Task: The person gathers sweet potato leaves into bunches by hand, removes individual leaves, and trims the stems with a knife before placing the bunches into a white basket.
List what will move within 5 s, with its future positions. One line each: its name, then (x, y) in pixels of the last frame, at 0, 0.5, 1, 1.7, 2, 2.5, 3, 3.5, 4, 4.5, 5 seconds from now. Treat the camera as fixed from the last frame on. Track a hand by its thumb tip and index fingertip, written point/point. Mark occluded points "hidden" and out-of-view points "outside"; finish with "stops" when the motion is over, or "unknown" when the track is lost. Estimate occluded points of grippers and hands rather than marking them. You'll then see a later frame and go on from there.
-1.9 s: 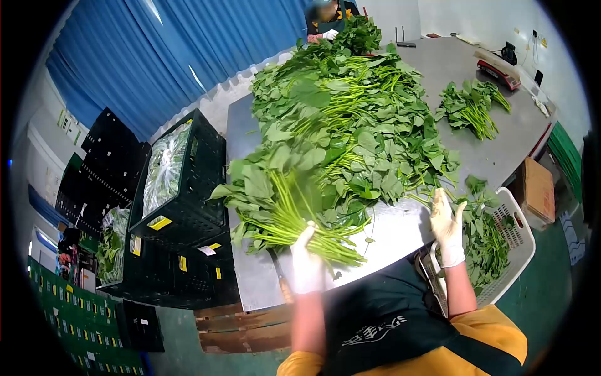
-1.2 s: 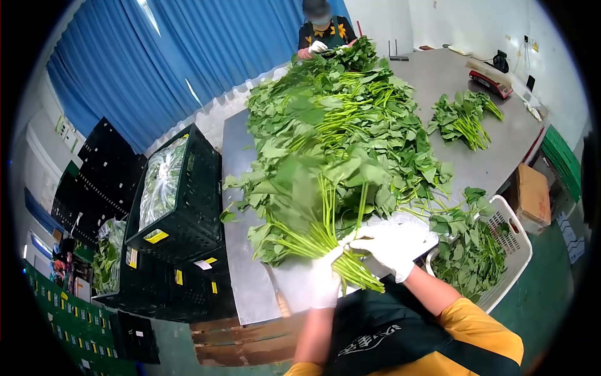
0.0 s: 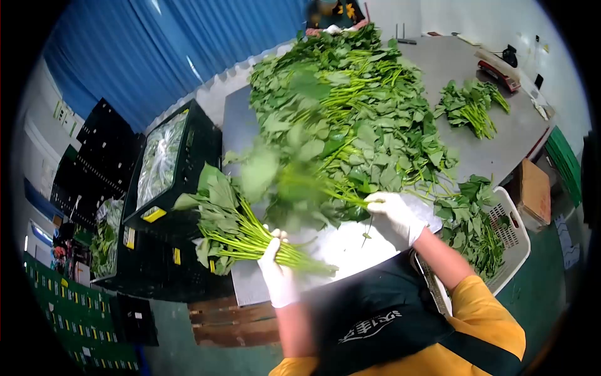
thick bunch of sweet potato leaves: (249, 237) (312, 206) (317, 201) (302, 204) (321, 201) (311, 201) (237, 282) (257, 329) (378, 259) (442, 260) (438, 270)
curved knife with wooden handle: (277, 271) (277, 271) (277, 271) (277, 271) (277, 271) (277, 271) (276, 267) (275, 264) (419, 222) (479, 245) (478, 299)
left hand: (277, 240)/(266, 229) (345, 216)/(339, 211) (355, 217)/(345, 204) (340, 214)/(339, 208) (363, 211)/(356, 206) (344, 224)/(341, 222) (281, 290)/(280, 278) (254, 308)/(252, 303) (392, 239)/(391, 233) (461, 248)/(457, 242) (466, 249)/(469, 239)
right hand: (367, 210)/(364, 206) (369, 229)/(365, 223) (372, 237)/(366, 227) (467, 205)/(461, 198) (431, 206)/(414, 200) (340, 251)/(337, 247) (288, 302)/(284, 297) (282, 274)/(281, 261) (423, 241)/(431, 233) (476, 247)/(481, 247) (472, 307)/(473, 308)

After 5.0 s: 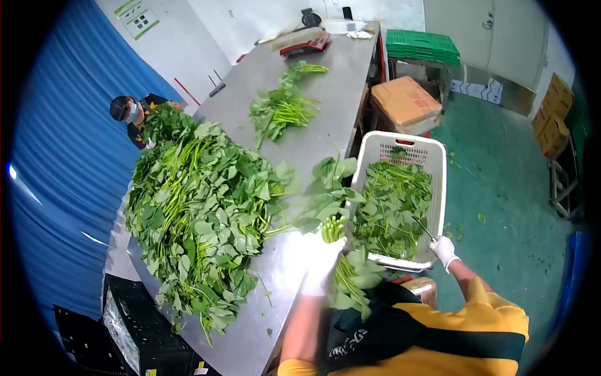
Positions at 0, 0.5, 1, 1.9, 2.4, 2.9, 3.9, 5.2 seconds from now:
thick bunch of sweet potato leaves: (346, 268) (221, 304) (227, 219) (282, 111) stops
curved knife with wooden handle: (428, 233) (265, 269) (249, 296) (222, 340) stops
small heap of loose leaf scraps: (329, 191) (329, 191) (329, 191) (329, 191) (361, 165) hidden hidden hidden
left hand: (340, 243)/(337, 232) (193, 289)/(172, 278) (282, 232)/(271, 201) (334, 255)/(326, 228) (319, 263)/(313, 244) (280, 265)/(275, 258) (259, 340)/(245, 333) (260, 340)/(246, 334)
right hand: (428, 245)/(431, 242) (267, 267)/(263, 262) (277, 238)/(267, 223) (306, 109)/(305, 90) (352, 195)/(351, 186) (360, 271)/(363, 271) (330, 213)/(328, 198) (170, 243)/(147, 228)

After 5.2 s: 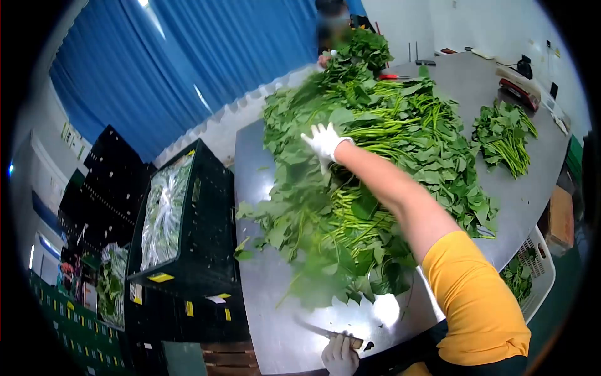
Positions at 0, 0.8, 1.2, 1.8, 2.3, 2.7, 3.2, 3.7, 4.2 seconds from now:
thin bunch of sweet potato leaves: hidden hidden hidden hidden hidden hidden (342, 217) (381, 265) (404, 264)
loose clump of leafy vines: (427, 183) (427, 183) (427, 183) (428, 192) (433, 244) stops
left hand: (349, 347)/(346, 336) (350, 347)/(354, 342) (348, 346)/(346, 338) (349, 348)/(347, 339) (350, 347)/(348, 339) (355, 342)/(356, 332) (348, 341)/(341, 329) (377, 318)/(381, 308) (408, 300)/(409, 298)
right hand: (321, 170)/(305, 134) (421, 244)/(409, 212) (437, 205)/(422, 175) (451, 122)/(416, 117) (431, 152)/(409, 146) (471, 224)/(462, 200) (347, 248)/(352, 246) (389, 323)/(385, 324) (406, 315)/(401, 316)

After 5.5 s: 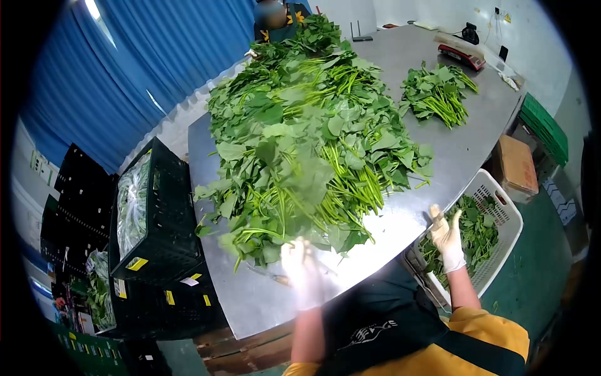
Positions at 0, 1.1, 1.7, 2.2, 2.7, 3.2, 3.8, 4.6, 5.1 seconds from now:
thin bunch of sweet potato leaves: (263, 237) (299, 178) (283, 178) (323, 184) (367, 182) (353, 185) (327, 181) (263, 215) (296, 208)
left hand: (298, 242)/(297, 235) (351, 190)/(352, 182) (317, 198)/(315, 187) (355, 212)/(351, 198) (385, 207)/(381, 201) (388, 209)/(381, 205) (359, 214)/(353, 206) (307, 221)/(314, 215) (349, 223)/(345, 212)
right hand: (455, 210)/(436, 207) (385, 178)/(374, 175) (405, 178)/(394, 178) (384, 233)/(374, 232) (378, 236)/(375, 234) (427, 220)/(420, 217) (421, 223)/(411, 220) (353, 186)/(355, 187) (368, 216)/(373, 215)

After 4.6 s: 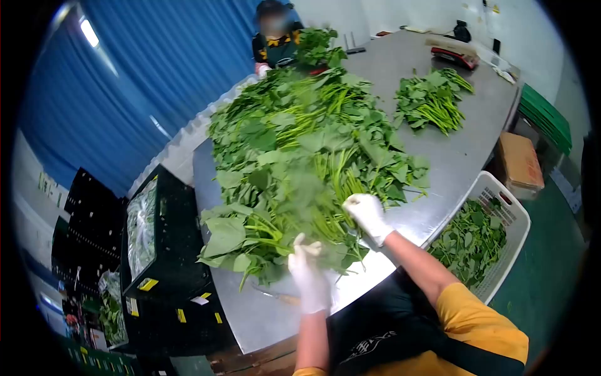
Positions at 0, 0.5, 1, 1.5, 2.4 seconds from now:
thin bunch of sweet potato leaves: (258, 240) (290, 231) (309, 215) (328, 217) (322, 219)
left hand: (300, 244)/(306, 237) (340, 244)/(337, 233) (343, 235)/(344, 234) (358, 241)/(362, 238) (358, 238)/(357, 234)
right hand: (347, 205)/(349, 205) (360, 235)/(366, 234) (442, 213)/(423, 215) (374, 255)/(363, 257) (401, 236)/(392, 232)

